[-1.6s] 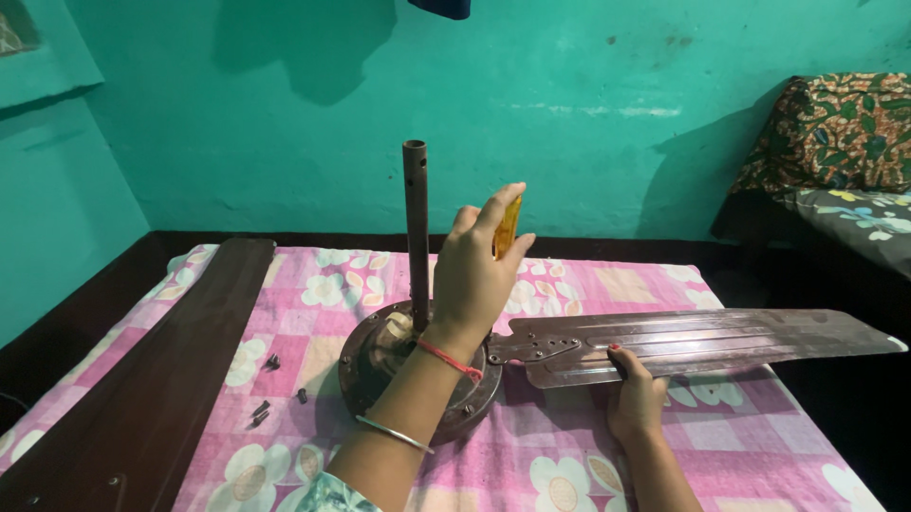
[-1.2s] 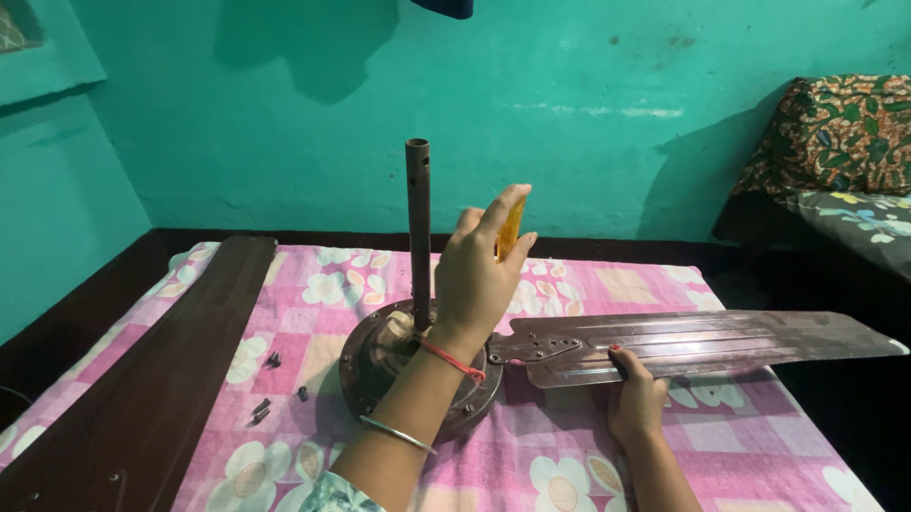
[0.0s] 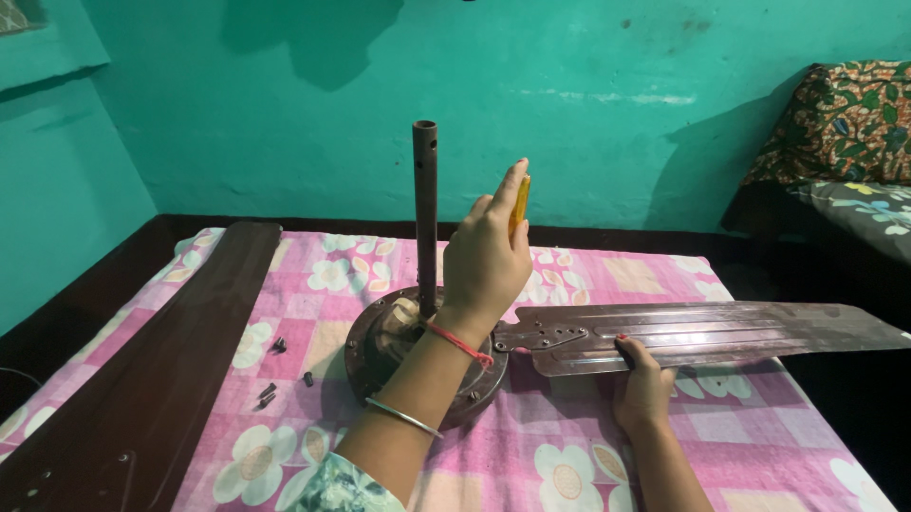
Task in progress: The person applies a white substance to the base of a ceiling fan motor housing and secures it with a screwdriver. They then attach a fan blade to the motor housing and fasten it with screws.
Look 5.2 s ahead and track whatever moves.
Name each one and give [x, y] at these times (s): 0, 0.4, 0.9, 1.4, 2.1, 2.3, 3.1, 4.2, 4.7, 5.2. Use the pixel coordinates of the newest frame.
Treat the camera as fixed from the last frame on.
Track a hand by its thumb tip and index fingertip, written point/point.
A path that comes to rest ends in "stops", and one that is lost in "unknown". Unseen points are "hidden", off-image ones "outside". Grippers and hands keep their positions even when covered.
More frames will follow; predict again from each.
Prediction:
left hand: [525, 219]/[521, 154] [527, 220]/[523, 155] [531, 227]/[532, 164] [542, 222]/[547, 167] [530, 228]/[524, 168] [532, 223]/[533, 159] [532, 239]/[522, 169] [526, 237]/[521, 165] [531, 235]/[534, 160] [535, 237]/[538, 163]
right hand: [624, 338]/[642, 333] [624, 338]/[637, 332] [624, 340]/[637, 333] [626, 340]/[641, 331] [625, 341]/[638, 333] [625, 339]/[632, 335] [631, 338]/[630, 337] [615, 344]/[609, 340] [611, 377]/[602, 342] [611, 374]/[600, 344]

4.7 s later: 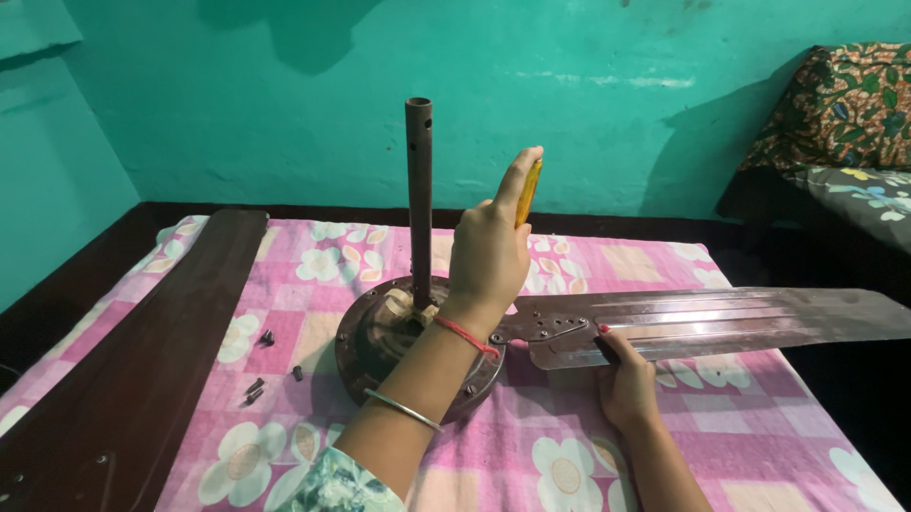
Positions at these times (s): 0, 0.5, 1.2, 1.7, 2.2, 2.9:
yellow-handled screwdriver: [525, 202] [527, 205] [531, 204] [527, 208] [502, 212] [504, 209]
left hand: [530, 223]/[534, 144] [534, 225]/[537, 147] [538, 224]/[541, 145] [536, 232]/[531, 155] [523, 227]/[501, 153] [523, 227]/[505, 148]
right hand: [609, 367]/[599, 332] [609, 364]/[598, 333] [609, 362]/[597, 333] [602, 344]/[605, 333] [612, 366]/[598, 334] [605, 332]/[609, 330]

